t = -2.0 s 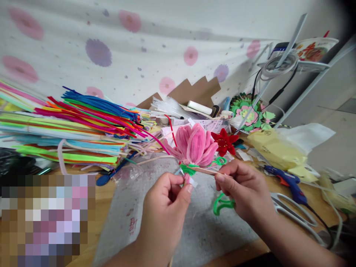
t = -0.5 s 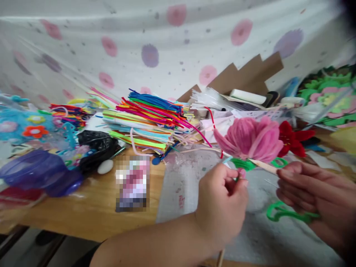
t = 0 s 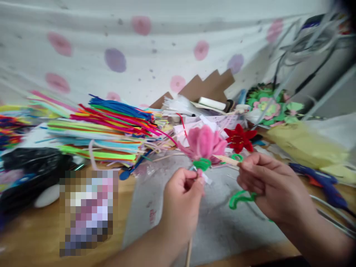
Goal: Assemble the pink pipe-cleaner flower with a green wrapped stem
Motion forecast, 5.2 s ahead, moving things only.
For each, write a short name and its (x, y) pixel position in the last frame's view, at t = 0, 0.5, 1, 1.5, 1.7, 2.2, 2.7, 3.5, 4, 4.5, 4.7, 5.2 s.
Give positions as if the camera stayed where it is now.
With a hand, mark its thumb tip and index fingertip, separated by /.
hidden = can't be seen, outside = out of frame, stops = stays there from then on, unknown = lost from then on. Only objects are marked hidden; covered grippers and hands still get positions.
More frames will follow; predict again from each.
pink pipe-cleaner flower on a wooden stem: (204, 151) (209, 151) (205, 150) (203, 151) (201, 150) (201, 149) (200, 148) (208, 142) (226, 161) (271, 218) (254, 208) (208, 184)
small flat wooden stick: (229, 161) (225, 163) (220, 167) (219, 169) (224, 165) (222, 167) (223, 167) (229, 191) hidden hidden hidden hidden
left hand: (204, 176)/(202, 181) (208, 176)/(202, 181) (204, 174)/(199, 177) (204, 174)/(200, 180) (203, 173)/(200, 179) (201, 175)/(200, 178) (202, 173)/(200, 179) (202, 164)/(202, 166) (219, 179)/(211, 186) (256, 179)/(254, 174) (249, 171)/(248, 178) (205, 158)/(209, 165)
right hand: (243, 163)/(249, 170) (238, 164)/(246, 172) (231, 175)/(234, 180) (230, 178)/(232, 185) (236, 176)/(238, 181) (234, 176)/(236, 180) (238, 177)/(241, 182) (232, 181)/(226, 173) (230, 207)/(215, 202) (254, 158)/(261, 161) (263, 156)/(260, 151) (224, 177)/(213, 171)

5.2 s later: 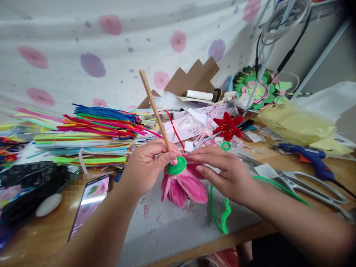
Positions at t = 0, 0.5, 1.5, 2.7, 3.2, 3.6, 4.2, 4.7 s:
pink pipe-cleaner flower on a wooden stem: (180, 177) (180, 181) (176, 185) (180, 187) (179, 185) (175, 184) (167, 181) (167, 179)
left hand: (177, 152)/(181, 159) (176, 157)/(182, 163) (174, 156)/(177, 161) (180, 159)/(183, 165) (176, 160)/(180, 169) (175, 156)/(179, 163) (169, 148)/(171, 155) (167, 147)/(170, 157)
right hand: (197, 168)/(186, 163) (188, 168)/(183, 162) (177, 176)/(179, 170) (183, 179)/(182, 173) (181, 178)/(189, 172) (181, 175)/(181, 178) (173, 179)/(169, 180) (167, 181)/(170, 185)

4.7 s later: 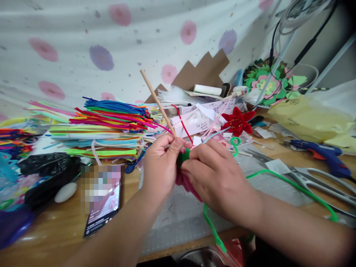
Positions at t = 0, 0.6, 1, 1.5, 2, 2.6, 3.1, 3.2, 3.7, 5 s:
pink pipe-cleaner flower on a wooden stem: (184, 168) (190, 171) (196, 174) (200, 183) (200, 185) (199, 175) (203, 160) (202, 159) (203, 159) (188, 149)
left hand: (184, 137)/(186, 147) (182, 139)/(187, 144) (187, 142)/(192, 148) (192, 145)/(197, 155) (193, 145)/(198, 156) (192, 141)/(198, 147) (201, 157)/(200, 138) (200, 156)/(200, 138) (199, 155)/(199, 139) (188, 145)/(184, 136)
right hand: (185, 170)/(187, 175) (196, 157)/(196, 161) (197, 164)/(203, 154) (199, 173)/(210, 163) (200, 171)/(209, 159) (198, 169)/(210, 145) (201, 154)/(215, 141) (201, 153)/(214, 141) (215, 141)/(212, 138) (275, 120)/(275, 133)

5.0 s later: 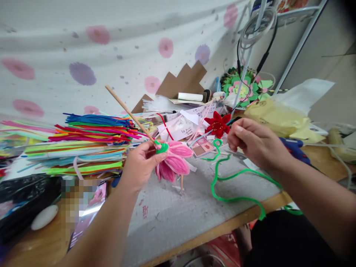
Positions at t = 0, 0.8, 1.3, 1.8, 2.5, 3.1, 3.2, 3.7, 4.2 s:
pink pipe-cleaner flower on a wooden stem: (168, 156) (156, 146) (156, 149) (159, 153) (172, 165) (182, 181) (182, 180) (178, 169) (189, 175)
small flat wooden stick: (182, 182) (181, 174) (209, 158) (219, 149) (224, 143) hidden hidden hidden hidden
left hand: (167, 153)/(164, 144) (150, 140)/(148, 137) (143, 139)/(150, 135) (149, 142)/(153, 140) (172, 160)/(169, 148) (182, 172)/(183, 157) (183, 174)/(183, 159) (132, 156)/(124, 143) (157, 225)/(152, 224)
right hand: (235, 126)/(237, 136) (185, 173)/(187, 176) (219, 139)/(227, 141) (226, 131)/(228, 133) (227, 130)/(224, 133) (176, 165)/(170, 156) (175, 165)/(173, 162) (193, 152)/(190, 156) (205, 150)/(204, 149)

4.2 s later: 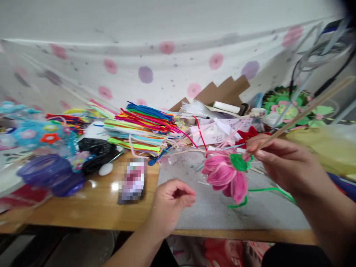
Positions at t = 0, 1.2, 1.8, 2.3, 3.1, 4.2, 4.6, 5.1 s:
pink pipe-cleaner flower on a wooden stem: (231, 169) (207, 151) (182, 166) (186, 163) (177, 177) stops
left hand: (196, 197)/(192, 196) (162, 180)/(163, 194) (169, 175)/(168, 184) (107, 201)/(111, 213) (162, 205)/(170, 200) (222, 209)/(228, 232) (244, 245)/(233, 256) outside
right hand: (254, 152)/(253, 151) (224, 123)/(226, 124) (193, 140)/(192, 139) (186, 139)/(188, 141) (198, 180)/(191, 173) (242, 219)/(225, 207) (246, 247)/(245, 248) (264, 243)/(272, 257)

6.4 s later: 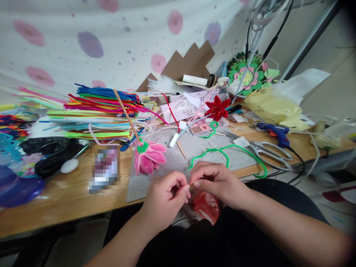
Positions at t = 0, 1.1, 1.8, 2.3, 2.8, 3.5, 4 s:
long green pipe cleaner: (225, 148) (225, 148) (225, 148) (225, 148) (225, 148) (221, 152) (205, 170)
left hand: (185, 186)/(186, 191) (186, 182)/(185, 187) (188, 190)/(186, 188) (180, 190)/(182, 193) (134, 173)/(136, 168) (154, 190)/(159, 187) (192, 174)/(193, 173)
right hand: (192, 184)/(190, 187) (190, 179)/(190, 182) (187, 187)/(180, 188) (180, 194)/(171, 187) (184, 179)/(178, 181) (214, 151)/(208, 146) (202, 168)/(193, 169)

